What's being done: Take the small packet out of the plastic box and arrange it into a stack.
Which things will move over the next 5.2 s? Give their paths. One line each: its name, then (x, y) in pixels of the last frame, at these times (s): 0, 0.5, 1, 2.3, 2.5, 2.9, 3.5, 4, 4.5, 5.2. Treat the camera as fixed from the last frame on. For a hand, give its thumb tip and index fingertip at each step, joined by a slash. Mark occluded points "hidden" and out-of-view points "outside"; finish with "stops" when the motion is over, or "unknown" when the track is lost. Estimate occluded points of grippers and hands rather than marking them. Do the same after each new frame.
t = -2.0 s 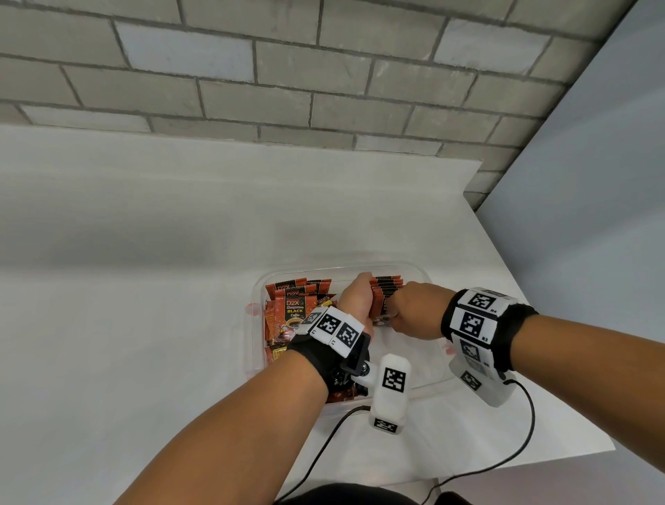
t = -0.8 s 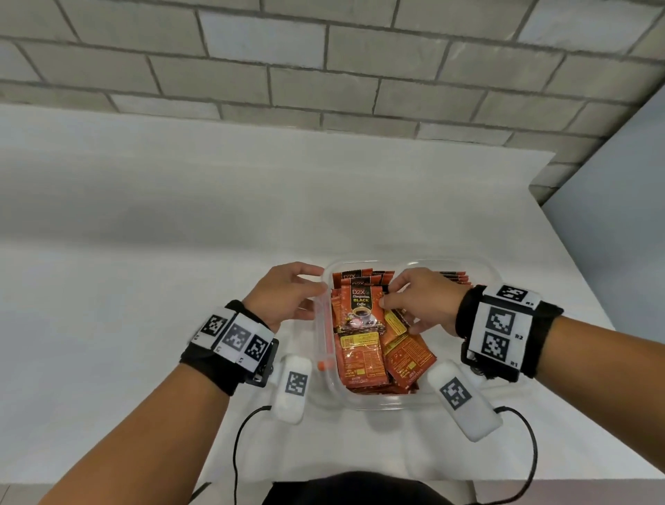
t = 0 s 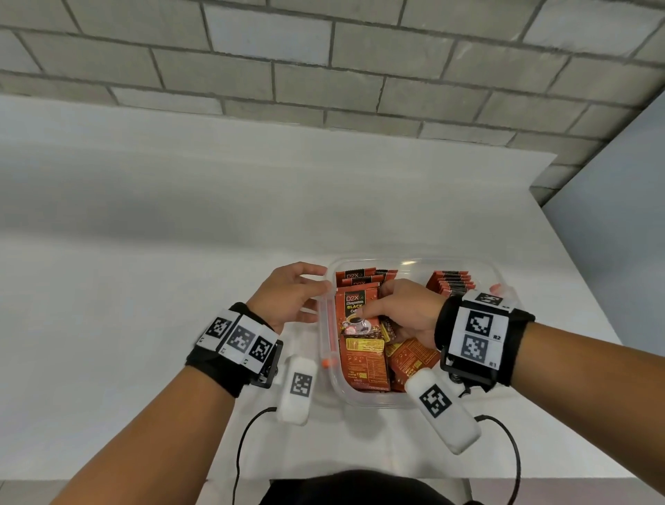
bunch of orange coffee packets: (359, 309) (361, 309) (407, 257) (412, 264) (411, 264) (414, 266) (420, 278) (424, 287) (424, 276) (419, 266)
left hand: (333, 283)/(330, 271) (331, 280)/(327, 272) (323, 236)/(327, 229) (435, 268)/(429, 247) (432, 270)/(429, 249) (425, 264)/(420, 255) (416, 268)/(431, 266) (435, 277)/(436, 275) (411, 266)/(424, 257) (407, 261)/(414, 248)
right hand: (355, 316)/(358, 307) (361, 318)/(356, 305) (411, 262)/(414, 239) (448, 260)/(434, 247) (450, 266)/(439, 253) (465, 255)/(449, 247) (466, 257)/(460, 244) (461, 276)/(452, 268) (472, 265)/(457, 255) (458, 266)/(445, 253)

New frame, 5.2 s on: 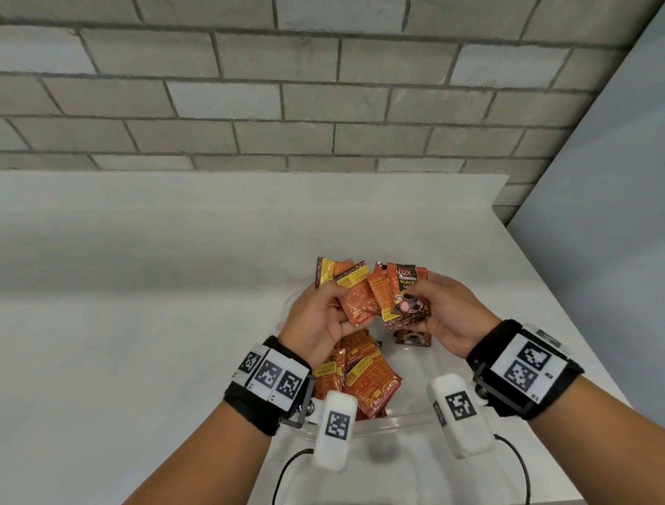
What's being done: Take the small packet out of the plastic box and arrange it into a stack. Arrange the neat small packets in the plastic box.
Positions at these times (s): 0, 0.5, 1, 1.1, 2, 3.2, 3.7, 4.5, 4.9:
bunch of orange coffee packets: (372, 293) (384, 293) (402, 283) (396, 284) (375, 309) (357, 296) (292, 272) (287, 275) (287, 275)
orange coffee packet: hidden hidden hidden hidden hidden (388, 301) (422, 325) (410, 323) (411, 324)
left hand: (353, 289)/(358, 276) (359, 279)/(372, 276) (394, 267)/(382, 265) (403, 268)/(396, 257) (387, 283)/(399, 287) (380, 298)/(385, 261) (291, 247)/(307, 244) stops
right hand: (403, 289)/(390, 278) (407, 283)/(395, 270) (408, 272)/(394, 252) (403, 271)/(386, 251) (361, 345)/(349, 241) (387, 281)/(382, 265) (432, 315)/(433, 314) (428, 321)/(429, 321) (424, 321)/(424, 314)

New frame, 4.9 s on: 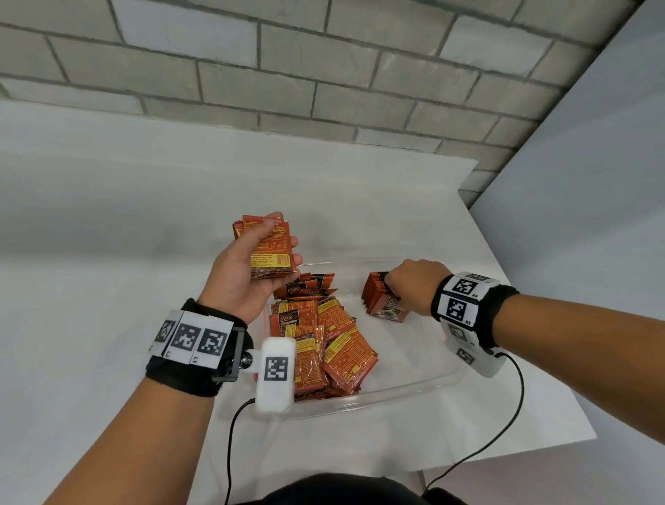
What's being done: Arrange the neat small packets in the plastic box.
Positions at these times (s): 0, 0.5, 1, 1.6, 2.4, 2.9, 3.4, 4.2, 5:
bunch of orange coffee packets: (266, 246) (269, 247) (284, 250) (349, 272) (330, 255) (325, 257) (313, 258) stops
orange coffee packet: hidden hidden hidden (371, 276) (366, 262) (367, 263) (396, 296) (391, 306) (390, 308)
left hand: (273, 221)/(284, 214) (278, 222)/(287, 216) (292, 239)/(298, 232) (368, 251)/(379, 253) (364, 262)/(363, 243) (354, 271)/(358, 247) (335, 246)/(332, 241) (330, 246)/(330, 242) (326, 247)/(331, 247)
right hand: (400, 298)/(400, 291) (396, 298)/(398, 285) (399, 275)/(406, 272) (374, 272)/(376, 249) (378, 264)/(383, 252) (378, 268)/(375, 256) (408, 283)/(403, 281) (407, 299)/(404, 299) (398, 301)/(401, 293)

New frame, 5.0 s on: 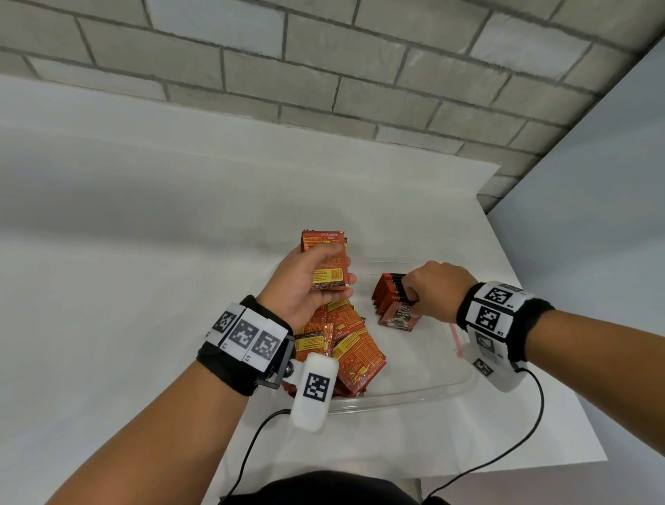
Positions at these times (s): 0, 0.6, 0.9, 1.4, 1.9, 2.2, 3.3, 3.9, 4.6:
bunch of orange coffee packets: (325, 259) (358, 270) (352, 271) (346, 254) (344, 262) (313, 258) (307, 260) (342, 281) (343, 270)
orange coffee packet: hidden (377, 277) (392, 259) (386, 258) (386, 260) (408, 309) (399, 315) (409, 324) (409, 324)
left hand: (342, 245)/(346, 246) (383, 267)/(386, 245) (377, 244)/(380, 251) (377, 263)/(376, 227) (379, 280)/(378, 237) (334, 243)/(334, 233) (320, 242)/(326, 229) (354, 273)/(363, 251) (374, 270)/(371, 244)
right hand: (410, 305)/(413, 297) (381, 273)/(385, 253) (397, 272)/(413, 268) (396, 256)/(404, 244) (404, 264)/(405, 253) (424, 302)/(420, 300) (421, 308)/(419, 308) (414, 283)/(418, 284) (393, 313)/(401, 305)

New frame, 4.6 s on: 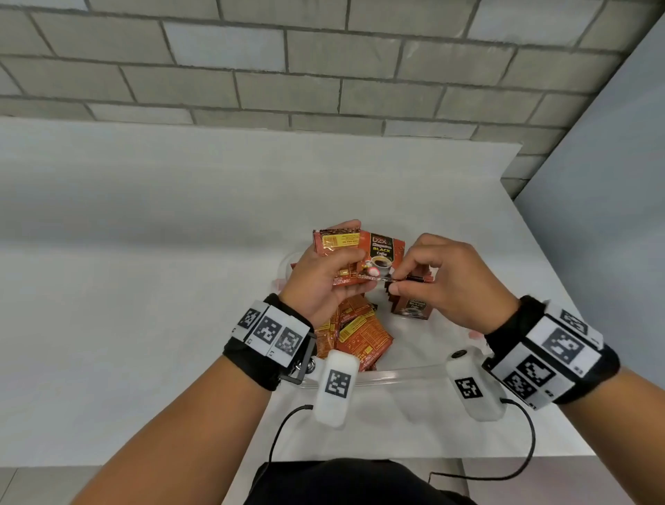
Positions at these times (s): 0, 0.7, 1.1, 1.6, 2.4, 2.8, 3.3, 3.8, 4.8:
bunch of orange coffee packets: (339, 252) (340, 251) (325, 247) (318, 239) (316, 237) (334, 246) (333, 248) (349, 244) (337, 248)
orange coffee packet: (381, 256) (391, 272) (419, 311) (410, 305) (410, 304) (415, 306) (415, 306) (415, 306) hidden
orange coffee packet: hidden hidden hidden hidden hidden hidden (371, 225) (385, 258) (409, 305)
left hand: (367, 250)/(366, 226) (364, 255)/(362, 225) (343, 240)/(342, 219) (333, 228)/(336, 210) (330, 226)/(333, 216) (344, 240)/(350, 232) (352, 218)/(359, 228) (376, 251)/(378, 234) (352, 234)/(355, 234)
right hand: (388, 290)/(395, 282) (402, 264)/(402, 258) (428, 302)/(427, 302) (426, 302)/(427, 302) (425, 299)/(429, 293) (415, 269)/(425, 270) (389, 240)/(403, 241) (396, 235)/(391, 209) (430, 301)/(430, 303)

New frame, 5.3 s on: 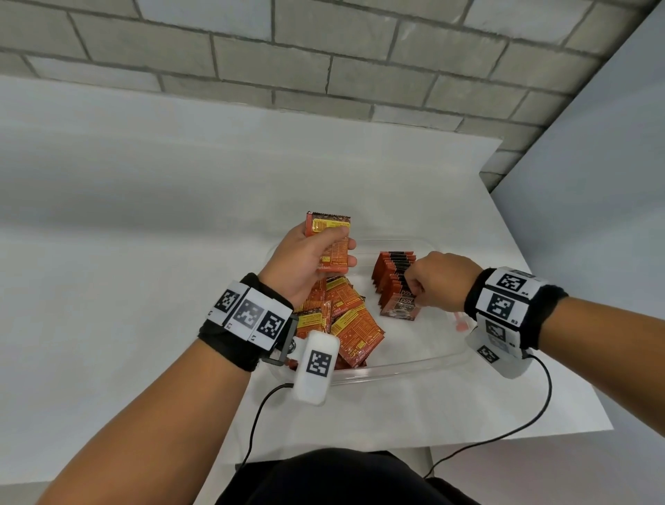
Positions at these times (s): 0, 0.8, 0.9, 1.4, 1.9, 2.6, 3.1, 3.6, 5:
bunch of orange coffee packets: (329, 242) (350, 252) (345, 244) (335, 242) (329, 242) (323, 238) (322, 236) (323, 236) (406, 253)
orange coffee packet: (401, 301) (415, 306) (415, 306) (415, 306) hidden hidden hidden hidden hidden
orange coffee packet: hidden (371, 258) (380, 243) (372, 250) (404, 297) (403, 306) (403, 302) (403, 305) (423, 304)
left hand: (347, 226)/(348, 227) (382, 256)/(379, 242) (379, 235)/(375, 233) (368, 248)/(372, 231) (356, 231)/(355, 226) (344, 225)/(346, 223) (344, 224)/(345, 223) (338, 222)/(341, 223) (408, 243)/(417, 232)
right hand: (417, 294)/(420, 292) (385, 247)/(385, 238) (394, 237)/(403, 237) (398, 242)/(395, 221) (415, 289)/(415, 280) (421, 305)/(423, 303) (420, 296)/(422, 292) (416, 304)/(424, 291) (430, 235)/(424, 210)

